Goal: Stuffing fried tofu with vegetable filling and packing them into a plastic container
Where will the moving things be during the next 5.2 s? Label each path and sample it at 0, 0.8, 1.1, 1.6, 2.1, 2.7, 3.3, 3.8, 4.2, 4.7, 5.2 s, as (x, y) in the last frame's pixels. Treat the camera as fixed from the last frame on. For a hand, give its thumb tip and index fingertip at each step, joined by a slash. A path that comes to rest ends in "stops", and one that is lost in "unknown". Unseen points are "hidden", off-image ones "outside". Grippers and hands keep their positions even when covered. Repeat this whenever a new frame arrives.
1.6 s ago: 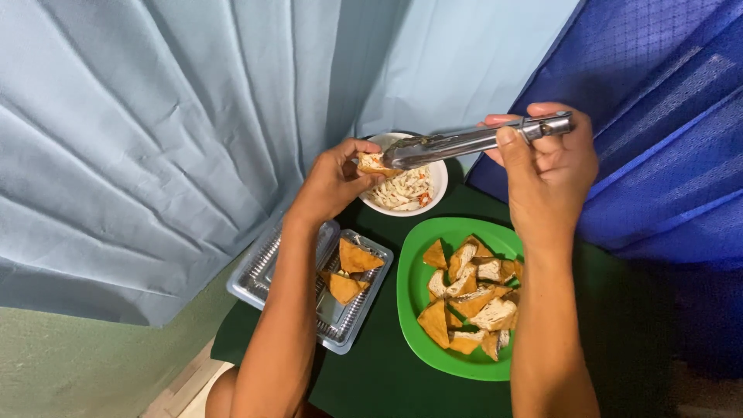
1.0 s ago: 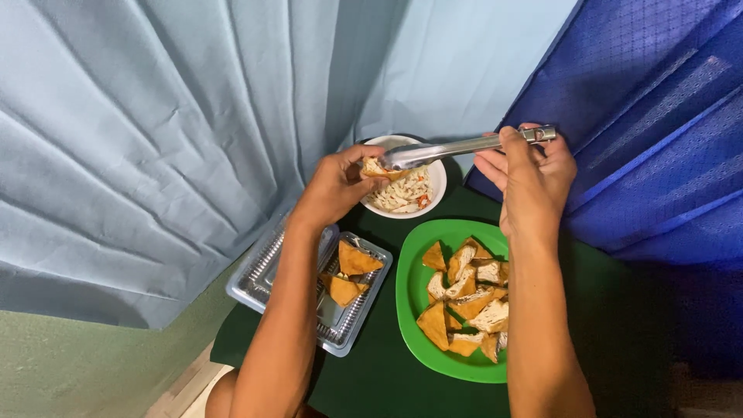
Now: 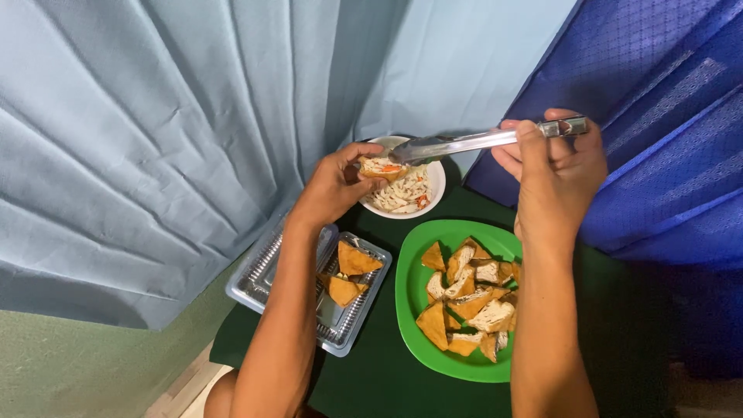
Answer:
metal tongs: (485, 139) (466, 149) (486, 145) (423, 181) stops
fried tofu triangle: (381, 170) (380, 166) (377, 164) (374, 159) (383, 175) (369, 251) (369, 266) (364, 263) (366, 263) stops
left hand: (380, 187)/(377, 153) (380, 185)/(380, 153) (378, 183)/(376, 152) (380, 177)/(369, 134) (383, 193)/(371, 149) (373, 265)/(364, 241) (365, 270)/(364, 265) (367, 274)/(368, 266) (365, 273)/(364, 249) (365, 273)/(374, 257) (368, 276)/(369, 253)
right hand: (529, 121)/(556, 112) (512, 133)/(522, 137) (533, 129)/(547, 135) (453, 184)/(470, 173) (429, 196)/(440, 176) (395, 258)/(392, 229) (384, 272)/(382, 257) (373, 274)/(370, 268) (371, 274)/(374, 252) (375, 272)/(373, 258) (377, 273)/(376, 254)

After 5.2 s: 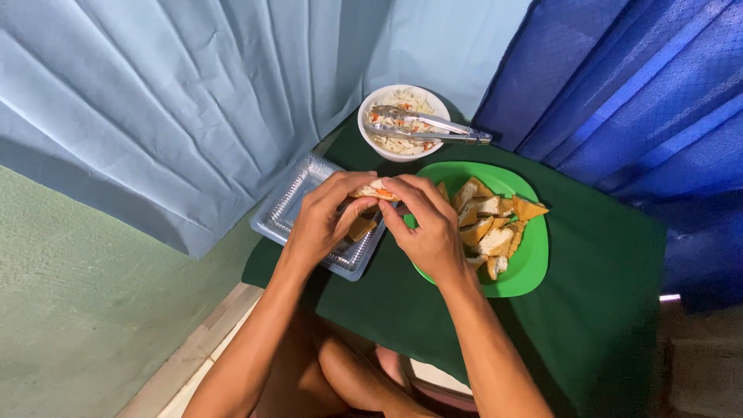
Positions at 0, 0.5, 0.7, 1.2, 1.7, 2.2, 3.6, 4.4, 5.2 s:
fried tofu triangle: (374, 192) (358, 210) (350, 232) (340, 248) (341, 250) (341, 250) (340, 239) (340, 239) (345, 228)
stack of plastic clamshell containers: (320, 221) (320, 221) (320, 221) (320, 221) (320, 221) (320, 221) (329, 216) (344, 205) (337, 205)
white bowl of vegetable filling: (403, 122) (403, 122) (403, 122) (403, 122) (403, 122) (403, 122) (395, 108) (388, 103) (388, 103)
green plate of fried tofu: (478, 229) (478, 229) (478, 229) (478, 229) (478, 229) (478, 229) (478, 229) (497, 255) (500, 259)
left hand: (375, 201)/(377, 180) (353, 216)/(358, 209) (342, 237)/(345, 231) (338, 247)/(338, 241) (338, 243)/(334, 236) (331, 239)/(334, 223) (276, 212)/(255, 197) (293, 191)/(280, 174) (347, 245)/(333, 231)
right hand: (383, 198)/(382, 178) (361, 216)/(357, 207) (352, 238)/(347, 226) (349, 251)/(345, 242) (348, 246)/(348, 245) (355, 237)/(355, 238) (406, 148)/(403, 141) (437, 194)/(439, 180) (411, 203)/(404, 205)

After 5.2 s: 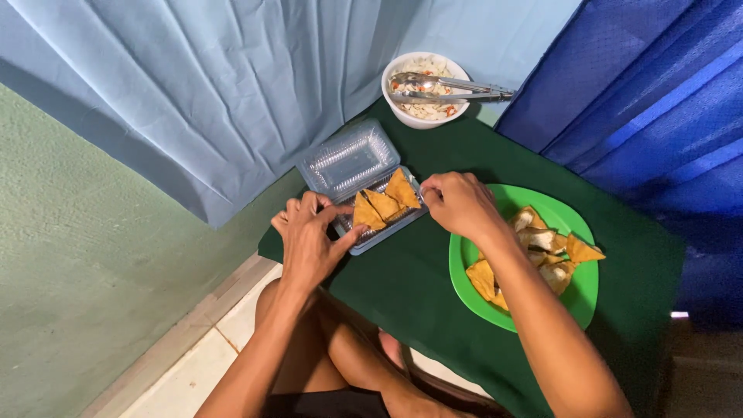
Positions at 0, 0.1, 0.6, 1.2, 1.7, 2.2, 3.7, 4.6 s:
left hand: (367, 231)/(354, 215) (367, 228)/(355, 213) (371, 227)/(359, 212) (370, 225)/(359, 205) (367, 228)/(358, 203) (367, 229)/(358, 203) (370, 231)/(355, 197) (377, 232)/(358, 195)
right hand: (435, 194)/(426, 195) (435, 195)/(426, 196) (436, 193)/(427, 197) (430, 188)/(421, 186) (412, 188)/(404, 172) (411, 190)/(405, 182) (402, 187)/(400, 175) (407, 183)/(410, 175)

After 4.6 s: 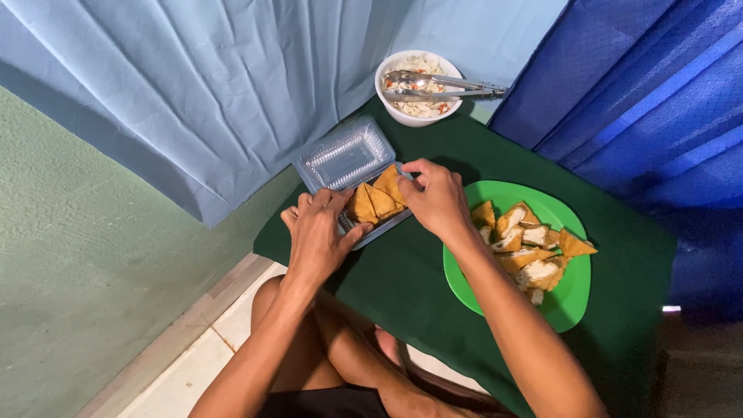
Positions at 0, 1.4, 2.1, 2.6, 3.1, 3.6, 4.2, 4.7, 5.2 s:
fried tofu triangle: (361, 206) (391, 217) stops
clear plastic clamshell container: (359, 183) (359, 183) (360, 181) (355, 181) (346, 178) (345, 175) (351, 188) (367, 199) (358, 214)
left hand: (372, 230)/(354, 193) (320, 202)/(302, 188) (334, 203)/(320, 188) (317, 187)/(318, 188) (292, 176)/(294, 178) (294, 179)/(290, 181) (316, 186)/(282, 164) (315, 199)/(310, 184) (325, 225)/(336, 245)
right hand: (402, 182)/(405, 174) (416, 177)/(416, 170) (419, 181)/(414, 178) (413, 182)/(410, 178) (399, 178)/(400, 170) (401, 179)/(400, 177) (409, 166)/(408, 162) (410, 161)/(411, 153) (400, 155)/(401, 146)

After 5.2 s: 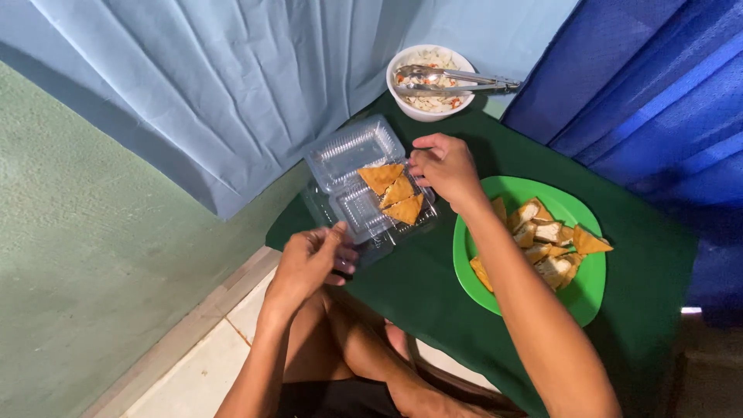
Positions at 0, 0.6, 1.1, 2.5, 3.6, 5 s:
fried tofu triangle: (381, 176) (381, 176) (381, 176) (381, 176) (416, 184) (354, 178)
clear plastic clamshell container: (371, 214) (378, 215) (385, 207) (372, 203) (381, 217) (381, 217)
left hand: (339, 225)/(349, 244) (316, 199)/(319, 200) (337, 198)/(352, 188) (328, 175)/(323, 164) (391, 187)/(394, 177) (338, 172)/(340, 167)
right hand: (414, 155)/(414, 146) (425, 189)/(423, 182) (420, 186)/(422, 182) (427, 199)/(435, 164) (436, 198)/(431, 185) (381, 179)/(376, 171)

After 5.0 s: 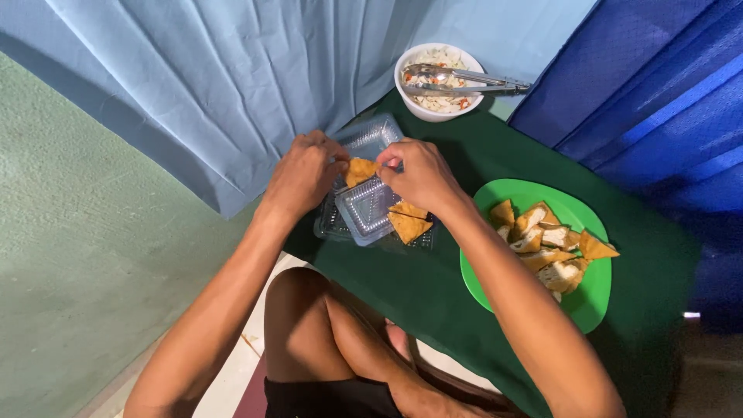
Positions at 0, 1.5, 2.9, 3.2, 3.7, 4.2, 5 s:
fried tofu triangle: (361, 172) (356, 175) (449, 166) (442, 168) (432, 174) (436, 179) (433, 185)
small bit of vegetable filling: hidden hidden hidden (373, 152) (374, 124) (429, 160) hidden
left hand: (342, 167)/(344, 162) (346, 180)/(342, 172) (376, 180)/(370, 176) (369, 158)/(366, 157) (367, 132)/(362, 127) (418, 165)/(417, 161) (423, 162)/(416, 161)
right hand: (385, 175)/(380, 167) (363, 168)/(367, 170) (444, 184)/(441, 171) (449, 186)/(444, 174) (438, 189)/(437, 174) (434, 191)/(434, 167) (441, 186)/(438, 169)

